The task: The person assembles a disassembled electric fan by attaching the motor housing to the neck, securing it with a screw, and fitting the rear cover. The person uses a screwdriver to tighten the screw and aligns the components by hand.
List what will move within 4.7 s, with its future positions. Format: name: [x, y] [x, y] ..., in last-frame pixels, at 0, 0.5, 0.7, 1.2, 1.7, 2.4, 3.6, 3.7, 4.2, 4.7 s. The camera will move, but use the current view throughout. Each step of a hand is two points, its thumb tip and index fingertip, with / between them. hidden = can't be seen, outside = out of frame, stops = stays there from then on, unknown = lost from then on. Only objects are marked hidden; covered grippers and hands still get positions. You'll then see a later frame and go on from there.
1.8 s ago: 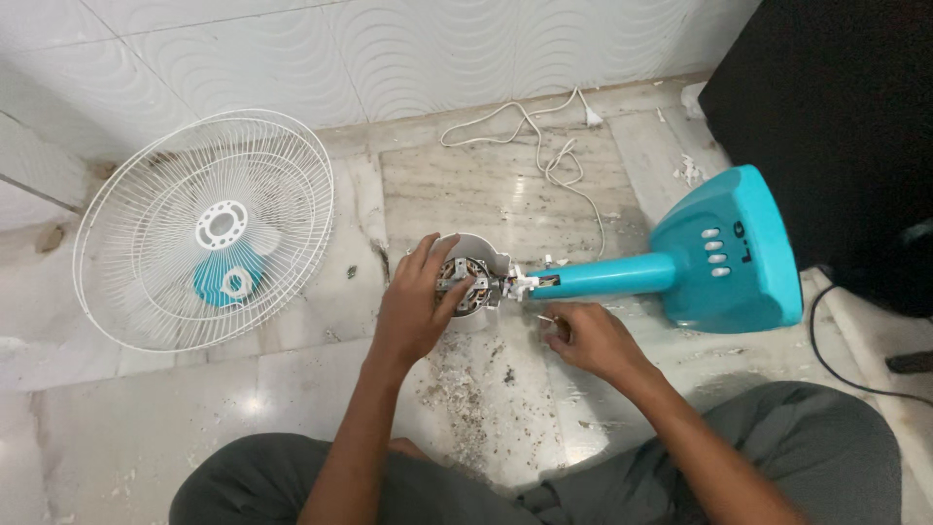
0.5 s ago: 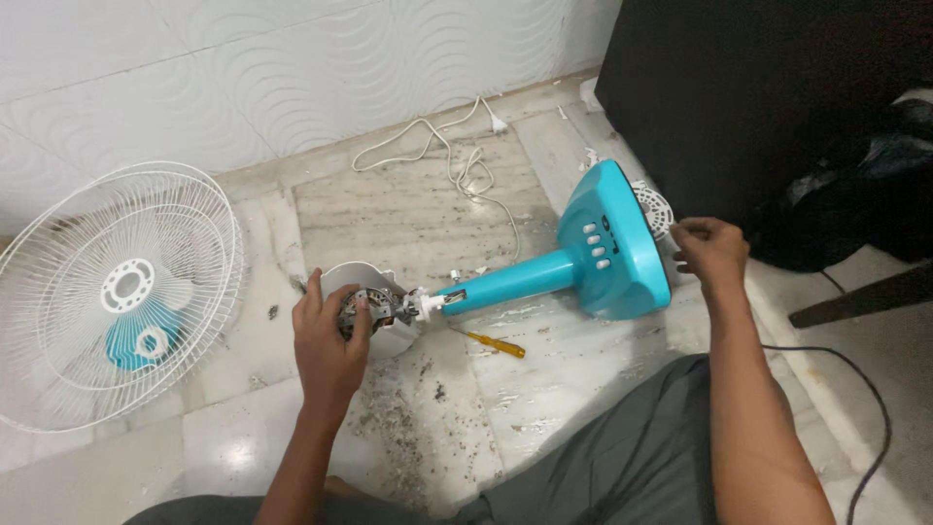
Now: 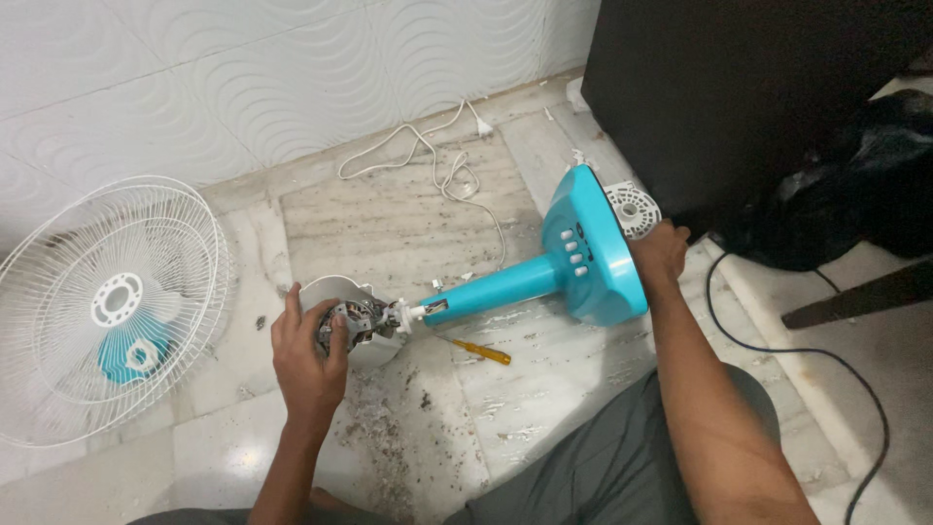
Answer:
white round slotted motor cover: [630, 210] [619, 212] [626, 206] [653, 187] [612, 210] [446, 292] [482, 264] [482, 265] [463, 275] [435, 287]
teal fan body with motor housing: [510, 284] [509, 287] [506, 287] [504, 293] [499, 298] [521, 287] [554, 268] [554, 268] [546, 273] [543, 272]
left hand: [340, 318]/[335, 304] [345, 319]/[338, 304] [345, 318]/[338, 303] [344, 322]/[335, 306] [351, 315]/[318, 304] [340, 310]/[306, 306] [402, 300]/[369, 289] [400, 301]/[368, 289] [398, 299]/[372, 276] [399, 299]/[378, 278]
right hand: [607, 234]/[660, 232] [610, 231]/[632, 202] [594, 249]/[613, 217] [666, 181]/[670, 169] [575, 238]/[648, 182] [449, 315]/[481, 255] [474, 287]/[509, 246] [476, 288]/[508, 244] [467, 300]/[487, 249] [461, 322]/[461, 245]

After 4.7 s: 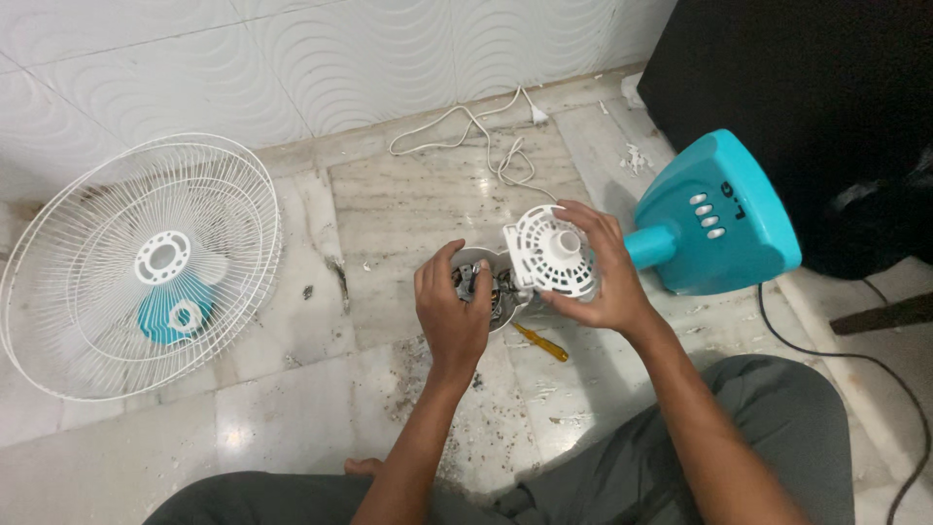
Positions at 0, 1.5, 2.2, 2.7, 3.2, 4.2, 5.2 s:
white round slotted motor cover: [553, 251] [494, 279] [471, 266] [472, 267] [478, 275] [481, 278] [477, 287]
teal fan body with motor housing: [641, 248] [627, 252] [623, 252] [621, 254] [625, 250] [627, 252] [632, 257]
left hand: [484, 266]/[463, 244] [490, 285]/[477, 257] [483, 281]/[463, 259] [478, 278]/[463, 255] [493, 288]/[465, 250] [493, 275]/[438, 226] [448, 324]/[431, 228]
right hand: [549, 294]/[560, 214] [505, 331]/[493, 243] [522, 305]/[480, 288] [483, 281]/[489, 246] [482, 293]/[487, 241] [487, 277]/[482, 254] [484, 274]/[481, 266]

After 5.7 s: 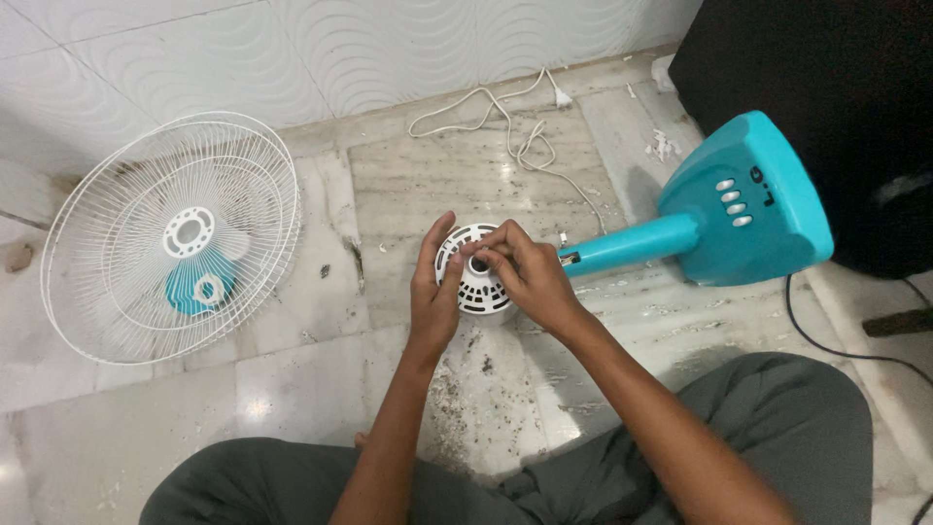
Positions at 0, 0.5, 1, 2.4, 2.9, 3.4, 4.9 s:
left hand: [459, 254]/[450, 219] [456, 250]/[452, 232] [453, 249]/[451, 236] [451, 252]/[451, 240] [452, 253]/[451, 237] stops
right hand: [485, 252]/[485, 248] [481, 251]/[481, 246] [527, 261]/[535, 251] [516, 255]/[537, 246] [510, 253]/[516, 236] [516, 254]/[520, 235] [518, 241]/[517, 244]

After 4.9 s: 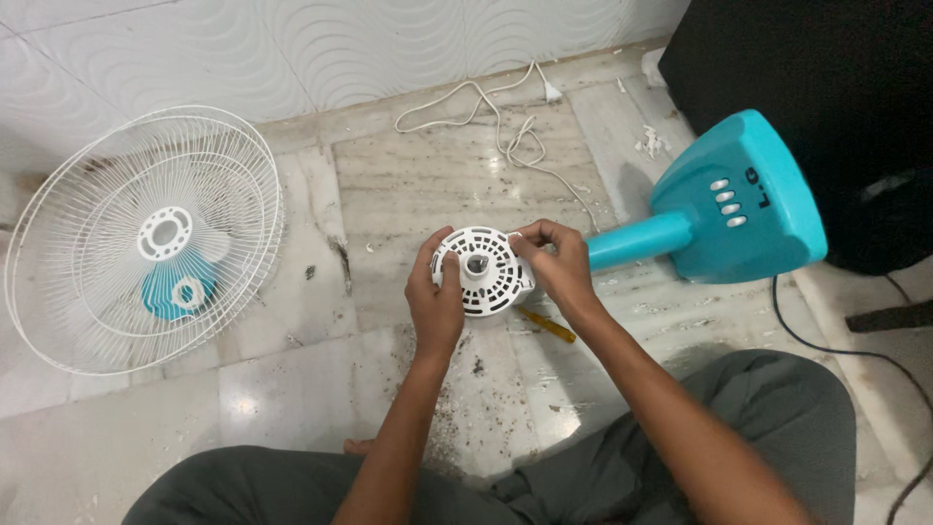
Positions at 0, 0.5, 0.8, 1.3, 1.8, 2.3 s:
left hand: [451, 255]/[450, 231] [447, 253]/[448, 228] [449, 253]/[448, 229] [450, 253]/[447, 230] [457, 259]/[452, 233] [457, 283]/[449, 262]
right hand: [512, 238]/[511, 241] [526, 267]/[535, 273] [518, 272]/[518, 283] [519, 274]/[516, 284] [522, 279]/[517, 288] [499, 294]/[518, 283]

